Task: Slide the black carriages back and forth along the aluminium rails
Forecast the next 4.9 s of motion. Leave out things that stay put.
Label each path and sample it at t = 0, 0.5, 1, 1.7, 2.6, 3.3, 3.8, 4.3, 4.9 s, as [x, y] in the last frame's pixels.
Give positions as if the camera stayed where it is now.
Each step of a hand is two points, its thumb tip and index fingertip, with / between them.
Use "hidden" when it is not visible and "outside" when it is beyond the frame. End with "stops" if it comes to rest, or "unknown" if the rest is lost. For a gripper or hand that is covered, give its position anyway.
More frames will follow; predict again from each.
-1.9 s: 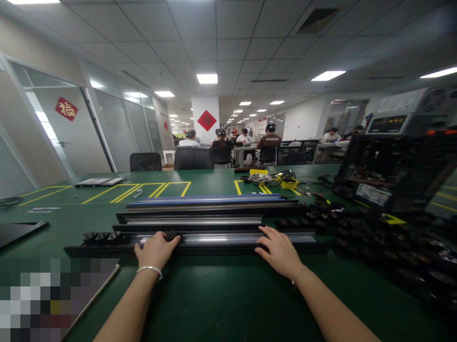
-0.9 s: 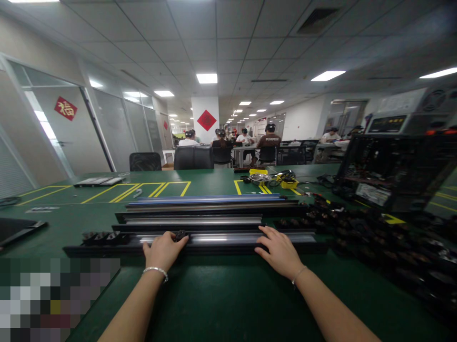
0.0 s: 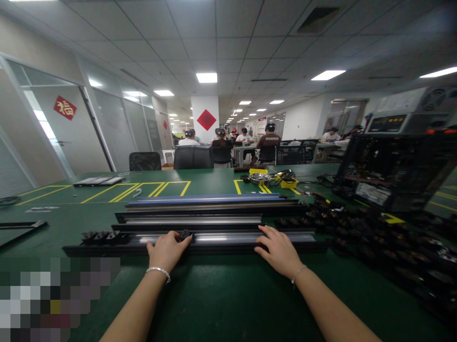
small black rail carriage: [184, 235] [187, 235] [189, 235] [194, 235] [201, 235] [201, 235] [205, 235] [210, 236] [214, 235]
left hand: [190, 236]/[180, 240] [192, 237]/[182, 240] [194, 238]/[186, 239] [197, 239]/[190, 240] [199, 241]/[196, 240] [198, 241]/[197, 239] [201, 243]/[201, 238] [205, 246]/[205, 238] [206, 248]/[209, 238]

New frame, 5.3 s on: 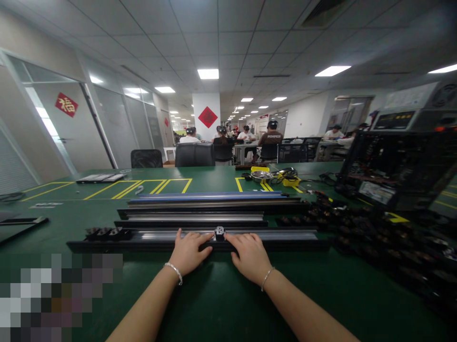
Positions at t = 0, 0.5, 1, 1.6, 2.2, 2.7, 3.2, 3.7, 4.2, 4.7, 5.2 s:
small black rail carriage: [220, 233] [220, 233] [224, 233] [232, 233] [240, 233] [245, 232] [250, 232] [253, 232] [257, 231] [265, 230] [268, 230]
right hand: [233, 253]/[225, 237] [234, 252]/[224, 240] [236, 250]/[227, 240] [239, 247]/[235, 240] [243, 239]/[243, 241] [246, 235]/[248, 242] [247, 234]/[250, 229] [250, 234]/[251, 224] [256, 234]/[256, 226] [263, 233]/[263, 225] [267, 232]/[267, 225]

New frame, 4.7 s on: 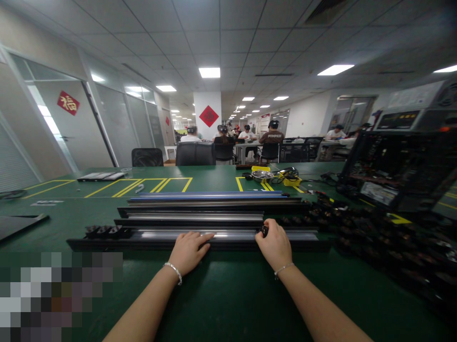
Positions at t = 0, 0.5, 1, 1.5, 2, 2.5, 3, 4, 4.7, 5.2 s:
small black rail carriage: [265, 230] [268, 230] [272, 229] [277, 228] [282, 228] [287, 227] [295, 227] [301, 226] [308, 225] [312, 226]
right hand: [263, 233]/[263, 225] [267, 232]/[267, 225] [270, 232]/[271, 224] [276, 231]/[276, 224] [280, 231]/[280, 225] [284, 230]/[286, 225] [291, 230]/[293, 224] [297, 229]/[299, 224] [304, 230]/[307, 223] [308, 229]/[311, 224]

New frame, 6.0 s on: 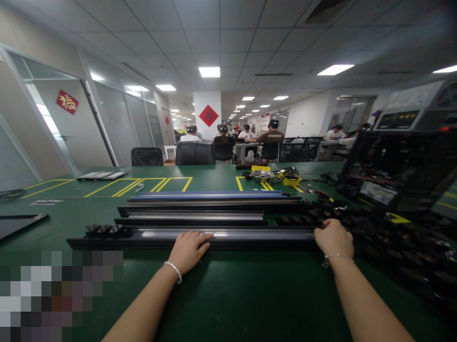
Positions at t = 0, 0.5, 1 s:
small black rail carriage: [325, 226] [339, 225] hidden
right hand: [319, 229]/[324, 223] [336, 228]/[336, 221] unknown

